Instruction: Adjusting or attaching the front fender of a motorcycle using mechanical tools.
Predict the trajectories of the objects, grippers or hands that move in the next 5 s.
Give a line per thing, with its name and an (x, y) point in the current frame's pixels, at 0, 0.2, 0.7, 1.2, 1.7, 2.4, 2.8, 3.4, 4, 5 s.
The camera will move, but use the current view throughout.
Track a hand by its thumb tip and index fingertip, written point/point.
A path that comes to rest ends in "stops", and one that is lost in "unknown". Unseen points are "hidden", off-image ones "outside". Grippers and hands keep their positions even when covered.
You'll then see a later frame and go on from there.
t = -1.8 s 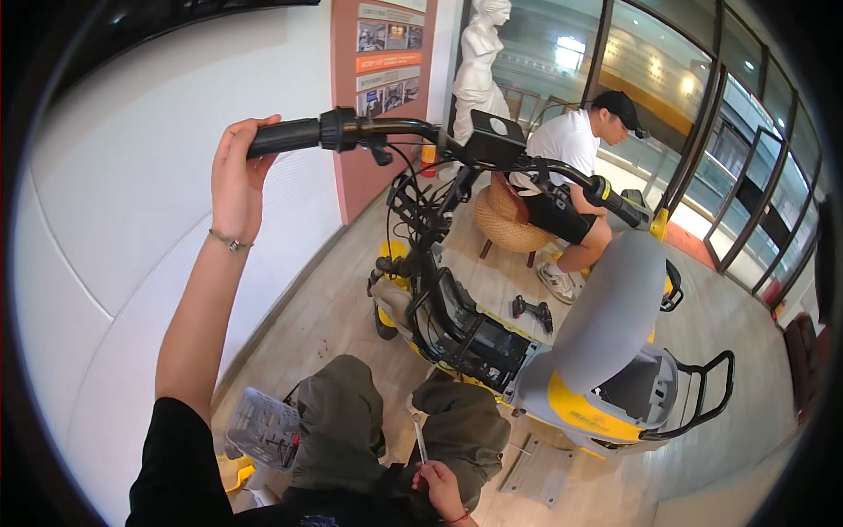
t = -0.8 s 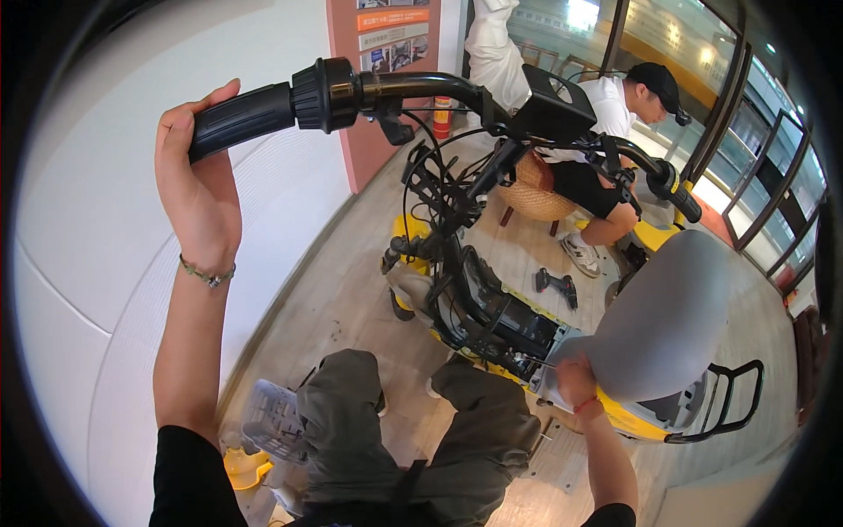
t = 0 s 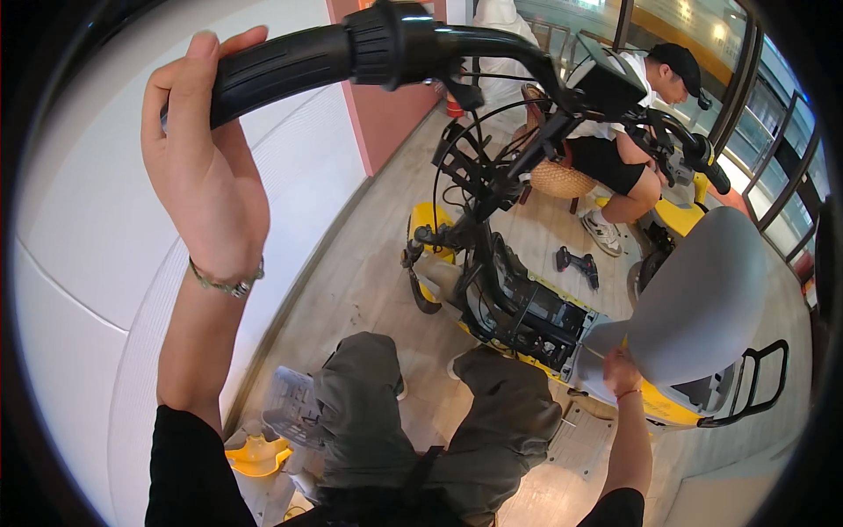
silver combination wrench: (595, 353) (597, 345) (551, 341) (477, 331) (367, 311) (280, 315) (317, 357) (296, 355) stops
black L-shaped hex key: hidden hidden hidden hidden hidden hidden hidden (313, 397) (306, 395) (375, 248)
yellow and grey electric motorcycle: (540, 316) (536, 305) (504, 230) (482, 266) stops
left hand: (185, 56)/(212, 54) (187, 67)/(219, 43) (228, 92)/(210, 92) (121, 161)/(135, 129) (362, 317)/(358, 298) (291, 331)/(293, 337) (321, 378)/(317, 380) (302, 377)/(303, 377) (308, 397)/(307, 398) (378, 257)/(382, 255)
right hand: (611, 362)/(614, 354) (608, 357)/(613, 353) (641, 341)/(648, 338) (585, 367)/(597, 351) (444, 302)/(448, 313) (462, 321)/(462, 311) (544, 343)/(570, 328) (535, 336)/(558, 319) (528, 336)/(548, 316) (490, 364)/(516, 340)

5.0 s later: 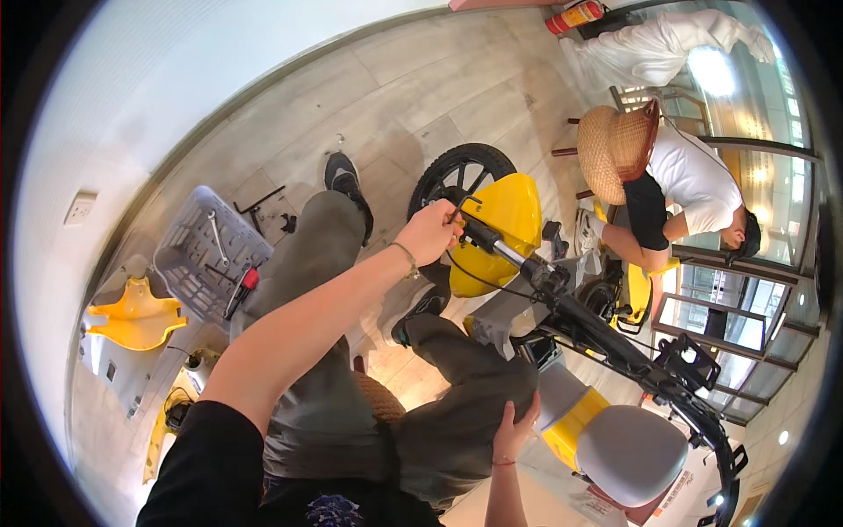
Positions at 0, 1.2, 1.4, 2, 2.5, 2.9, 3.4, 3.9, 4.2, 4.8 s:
black L-shaped hex key: (460, 207) (459, 164) (469, 164) (460, 193) (458, 196) (464, 200) stops
left hand: (457, 223)/(460, 220) (459, 171)/(457, 169) (470, 167)/(465, 165) (445, 181)/(447, 180) (441, 185)/(444, 185) (446, 176)/(452, 196) (452, 170)/(453, 197) (456, 168)/(448, 203) (450, 164)/(444, 199) (447, 168)/(436, 198)

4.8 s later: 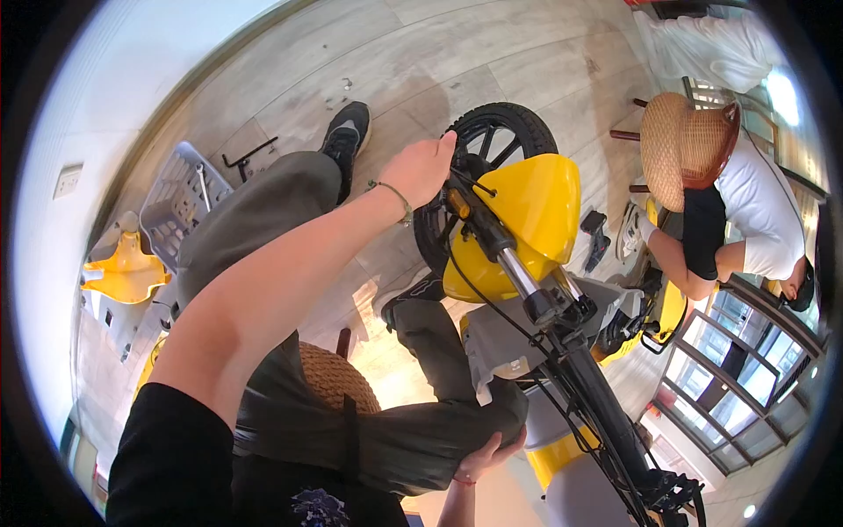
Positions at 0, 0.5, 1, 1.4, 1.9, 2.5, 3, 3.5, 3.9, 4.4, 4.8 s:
left hand: (454, 134)/(438, 171) (441, 139)/(429, 180) (438, 154)/(434, 171) (454, 152)/(432, 175) (437, 153)/(436, 173) (439, 146)/(436, 170) (443, 152)/(419, 191) (451, 172)/(438, 200) (461, 179)/(459, 205) (462, 177)/(460, 190) (453, 165)/(452, 182)
right hand: (500, 433)/(525, 426) (500, 433)/(525, 426) (502, 432)/(525, 425) (503, 432)/(527, 425) (502, 431)/(528, 425) (503, 432)/(526, 425) (502, 430)/(527, 424) (442, 431)/(458, 418) (451, 218)/(434, 207) (441, 199)/(438, 186) (437, 190)/(444, 179)

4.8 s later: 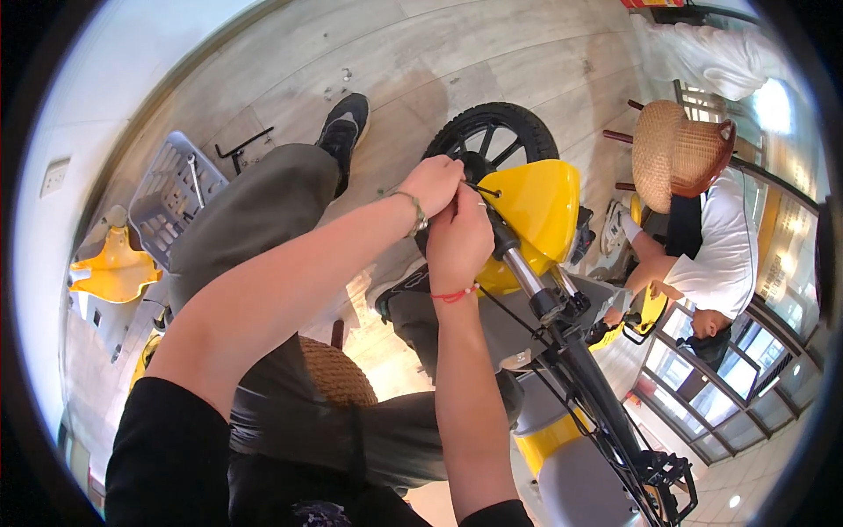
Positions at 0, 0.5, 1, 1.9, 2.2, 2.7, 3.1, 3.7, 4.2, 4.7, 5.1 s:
black L-shaped hex key: (478, 187) (485, 166) (483, 176) hidden hidden (494, 182) (492, 184) (488, 187) (490, 178) stops
left hand: (462, 167)/(459, 183) (478, 168)/(467, 175) (478, 158)/(484, 177) (465, 382)/(467, 374) (466, 381)/(468, 372) (458, 382)/(466, 372) (463, 382)/(471, 374) stops
right hand: (450, 192)/(455, 181) (488, 154)/(491, 156) (465, 147)/(488, 168) (479, 164)/(477, 165) (478, 165)/(473, 161) (498, 167)/(492, 162) (492, 172)/(474, 160) (489, 173)/(474, 167) (493, 161)/(484, 158) (485, 167)/(478, 166) (484, 165)/(473, 166)

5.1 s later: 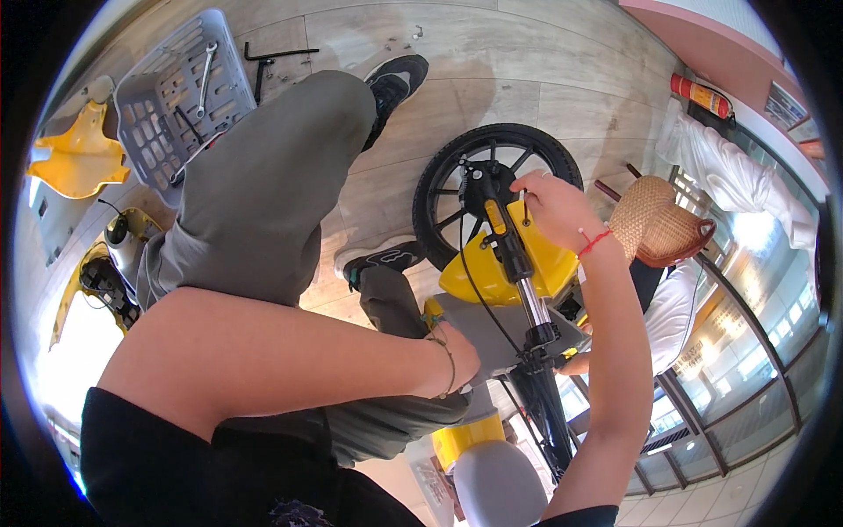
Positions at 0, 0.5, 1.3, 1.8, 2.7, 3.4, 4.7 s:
black L-shaped hex key: (526, 206) (528, 198) (531, 185) (526, 181) (527, 186) (510, 186) (524, 205)
left hand: (446, 374)/(448, 366) (456, 369)/(464, 355) (455, 373)/(462, 361) (458, 373)/(464, 361) (460, 364)/(464, 352) (455, 366)/(459, 358) (435, 369)/(448, 354)
right hand: (532, 195)/(518, 188) (523, 200)/(515, 198) (522, 182)/(534, 168) (520, 182)/(524, 167) (511, 183)/(525, 182) (521, 176)/(515, 175) (519, 186)/(519, 174)

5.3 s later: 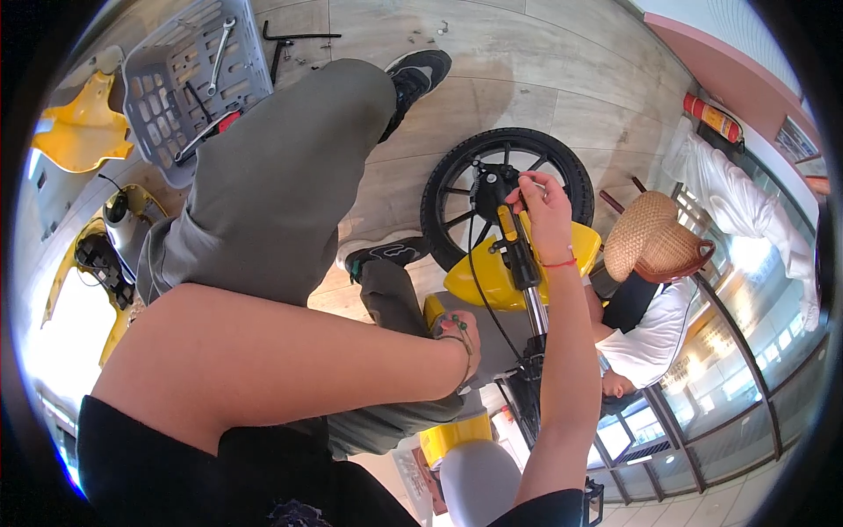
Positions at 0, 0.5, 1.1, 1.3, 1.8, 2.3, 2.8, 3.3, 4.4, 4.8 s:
black L-shaped hex key: (533, 186) (527, 186) (518, 196) (529, 191) (518, 192) (531, 183) (540, 192) (543, 202) (548, 203) (530, 197)
left hand: (438, 373)/(445, 359) (436, 374)/(442, 362) (435, 371)/(439, 357) (438, 374)/(440, 363) (445, 383)/(447, 378) (453, 387)/(451, 383) (451, 389)/(451, 385) (449, 384)/(449, 381) (448, 384)/(447, 380) (448, 377)/(446, 373)
right hand: (519, 181)/(518, 175) (511, 190)/(526, 166) (519, 186)/(514, 191) (507, 187)/(516, 194) (524, 187)/(526, 179) (537, 180)/(531, 173) (523, 187)/(523, 190) (548, 177)/(538, 174) (549, 185)/(542, 178) (541, 186)/(528, 187)

